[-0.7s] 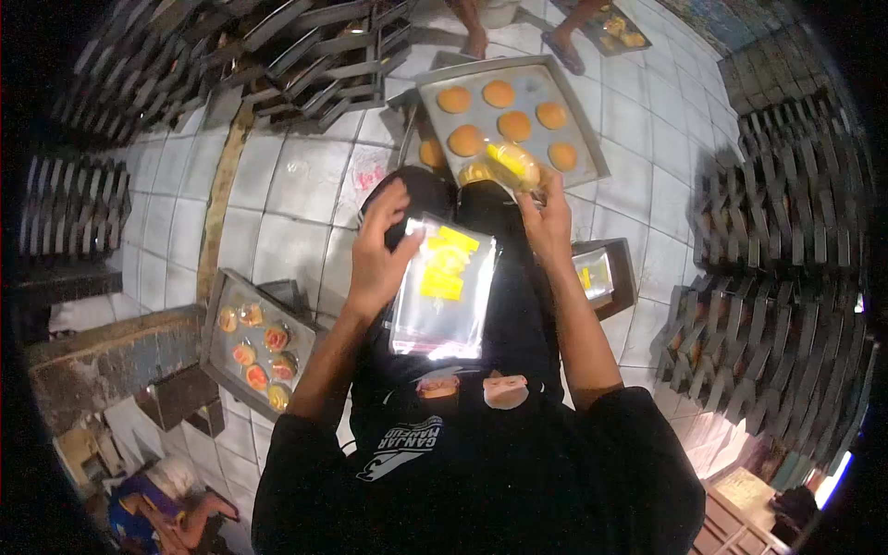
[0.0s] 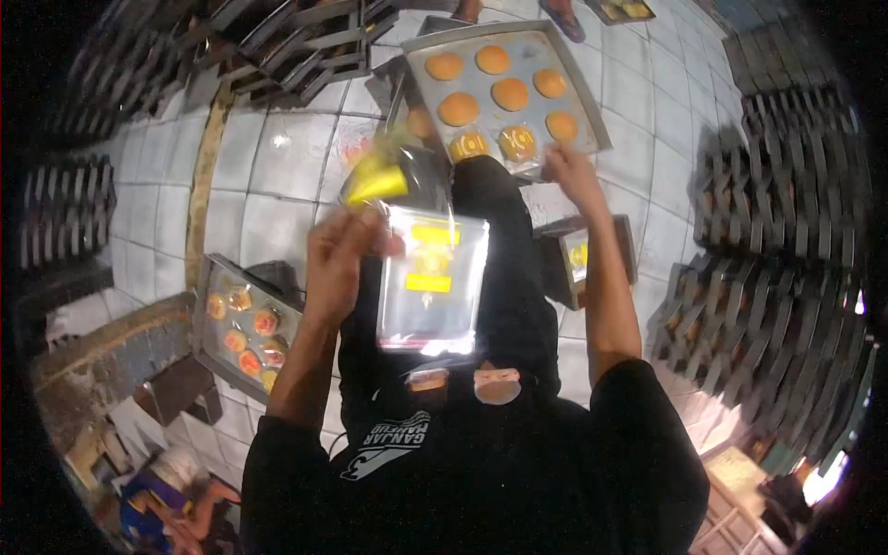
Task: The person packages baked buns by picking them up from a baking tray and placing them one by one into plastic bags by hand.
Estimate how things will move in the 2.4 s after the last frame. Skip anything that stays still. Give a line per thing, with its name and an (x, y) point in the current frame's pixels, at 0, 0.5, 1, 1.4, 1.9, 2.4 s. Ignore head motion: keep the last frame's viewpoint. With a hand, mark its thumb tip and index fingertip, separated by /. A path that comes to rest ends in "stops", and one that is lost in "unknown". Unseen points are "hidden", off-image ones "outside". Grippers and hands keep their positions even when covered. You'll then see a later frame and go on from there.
clear plastic bag with yellow label: (393, 176) (362, 148) (329, 125) (400, 119) (357, 168) (383, 135)
round golden bun: (458, 108) (447, 98) (441, 79) (400, 284) (373, 269) (347, 183)
left hand: (390, 231)/(400, 231) (369, 172)/(380, 171) (325, 152)/(345, 154) (387, 150)/(412, 146) (357, 187)/(392, 169) (359, 189)/(384, 154)
right hand: (542, 174)/(545, 173) (451, 100)/(466, 104) (472, 101)/(468, 82) (471, 248)/(456, 220) (435, 248)/(413, 222) (406, 222)/(381, 174)

